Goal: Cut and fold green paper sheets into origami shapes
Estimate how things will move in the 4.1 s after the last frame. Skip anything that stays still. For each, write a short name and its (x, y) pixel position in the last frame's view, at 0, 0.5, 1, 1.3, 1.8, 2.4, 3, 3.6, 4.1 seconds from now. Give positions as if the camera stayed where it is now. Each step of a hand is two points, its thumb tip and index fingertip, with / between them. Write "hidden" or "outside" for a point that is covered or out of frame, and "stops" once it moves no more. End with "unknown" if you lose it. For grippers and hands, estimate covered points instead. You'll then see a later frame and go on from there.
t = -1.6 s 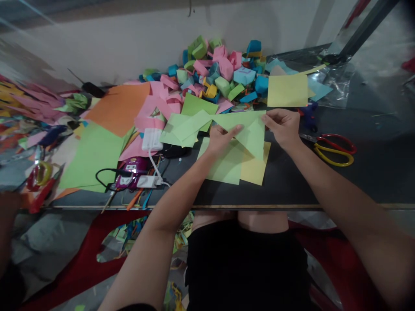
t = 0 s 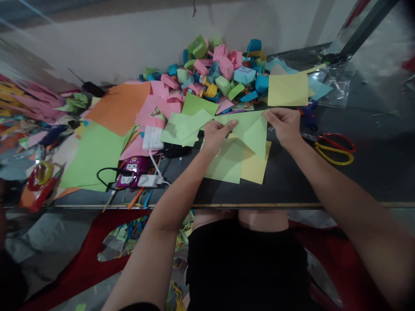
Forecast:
left hand: (237, 120)/(223, 130) (228, 110)/(224, 125) (218, 106)/(221, 115) (215, 105)/(219, 114) (217, 105)/(220, 109) (218, 108)/(218, 110) (221, 111)/(221, 113) (219, 107)/(218, 110) (217, 108)/(218, 116)
right hand: (263, 113)/(260, 114) (262, 113)/(259, 115) (260, 113)/(259, 115) (259, 114)/(259, 115) (264, 111)/(262, 112) (264, 112)/(262, 113) (265, 110)/(263, 115) (268, 110)/(268, 111) (265, 113)/(266, 114)

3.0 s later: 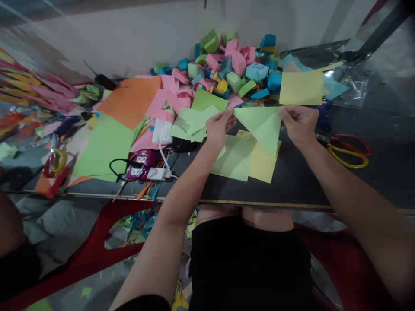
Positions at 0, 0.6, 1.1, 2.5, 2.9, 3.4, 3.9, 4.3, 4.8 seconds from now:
left hand: (231, 108)/(231, 110) (230, 103)/(229, 106) (228, 104)/(228, 112) (230, 101)/(229, 107) (242, 109)/(237, 116) (242, 108)/(238, 115) (241, 106)/(237, 115) (242, 109)/(238, 117) (250, 121)/(245, 128)

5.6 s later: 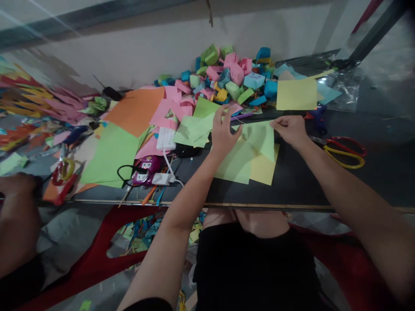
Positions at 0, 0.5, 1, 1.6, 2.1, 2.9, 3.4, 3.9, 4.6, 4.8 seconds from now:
creased light green origami paper: (261, 136) (263, 140) (258, 143) (261, 142) (259, 142) (259, 144) (281, 122) (260, 133) (252, 124) (255, 118)
flat light green paper sheet: (233, 162) (233, 162) (253, 177) (254, 177) (254, 177) (254, 177) (254, 172) (245, 155) stops
yellow paper sheet: (263, 166) (263, 166) (286, 167) (285, 167) (285, 167) (285, 167) (285, 161) (278, 160) stops
left hand: (242, 124)/(241, 115) (251, 154)/(254, 147) (278, 170)/(262, 160) (246, 160)/(249, 153) (236, 159)/(239, 152) (240, 156)/(241, 147) (261, 165)/(254, 141) (249, 126)/(243, 136) (238, 119)/(235, 125) (247, 126)/(243, 135)
right hand: (267, 123)/(268, 125) (268, 128)/(266, 130) (255, 127)/(257, 131) (271, 127)/(265, 125) (270, 128)/(265, 126) (268, 129)/(264, 130) (296, 112)/(294, 114) (277, 118)/(276, 124) (261, 131)/(261, 134) (264, 126)/(265, 130)

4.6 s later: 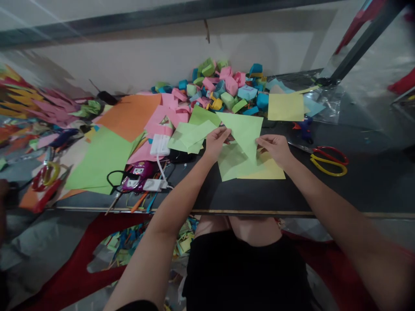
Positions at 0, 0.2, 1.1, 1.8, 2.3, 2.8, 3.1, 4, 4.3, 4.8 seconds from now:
creased light green origami paper: (245, 131) (248, 126) (248, 118) (250, 134) (247, 132) (246, 129) (248, 132) (239, 136) (241, 139) (245, 135)
left hand: (232, 127)/(229, 132) (241, 134)/(237, 142) (228, 126)/(232, 127) (235, 132)/(234, 134) (231, 131)/(232, 133) (231, 129)/(231, 128) (233, 131)/(231, 133) (233, 132)/(229, 132) (233, 132)/(230, 134) (234, 133)/(231, 135)
right hand: (253, 139)/(254, 142) (257, 134)/(257, 138) (264, 133)/(265, 136) (271, 125)/(270, 128) (272, 125)/(270, 129) (267, 127)/(266, 129) (262, 131)/(265, 134) (250, 148)/(265, 116) (247, 155)/(249, 141) (255, 141)/(257, 142)

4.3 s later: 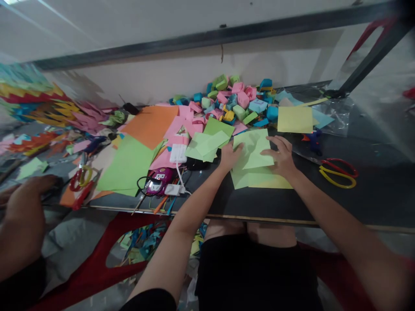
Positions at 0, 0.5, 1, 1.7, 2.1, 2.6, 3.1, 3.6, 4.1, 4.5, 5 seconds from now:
creased light green origami paper: (252, 149) (256, 145) (258, 146) (260, 143) (262, 142) (260, 143) (260, 149) (259, 147) (257, 147) stops
right hand: (257, 164)/(260, 151) (265, 151)/(267, 152) (268, 147)/(268, 143) (265, 146)/(275, 133) (266, 145)/(273, 137) (264, 145)/(267, 145) (274, 144)/(278, 150) (275, 140)/(286, 150) (271, 143)/(270, 149) (268, 148)/(270, 152) (266, 148)/(273, 154)

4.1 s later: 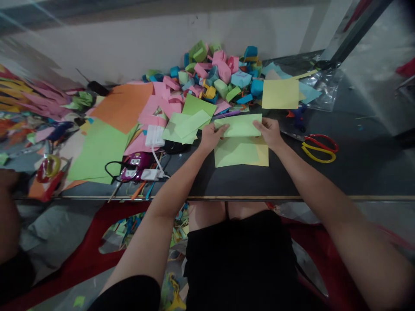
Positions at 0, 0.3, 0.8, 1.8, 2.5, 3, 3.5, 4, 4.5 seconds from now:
creased light green origami paper: (239, 126) (239, 127) (237, 127) (237, 125) (248, 146) (246, 121) (244, 124) (249, 136) (246, 140)
left hand: (229, 124)/(221, 132) (229, 124)/(222, 132) (228, 123)/(220, 133) (227, 120)/(222, 122) (236, 127)/(224, 110) (239, 126)/(236, 127) (240, 129)/(239, 129) (244, 131)/(243, 131) (240, 124)/(237, 130)
right hand: (252, 120)/(253, 128) (248, 125)/(253, 131) (247, 125)/(256, 133) (249, 122)/(252, 131) (243, 147)/(248, 146) (246, 126)/(247, 125) (247, 123)/(247, 127) (254, 115)/(255, 126) (249, 120)/(253, 131)

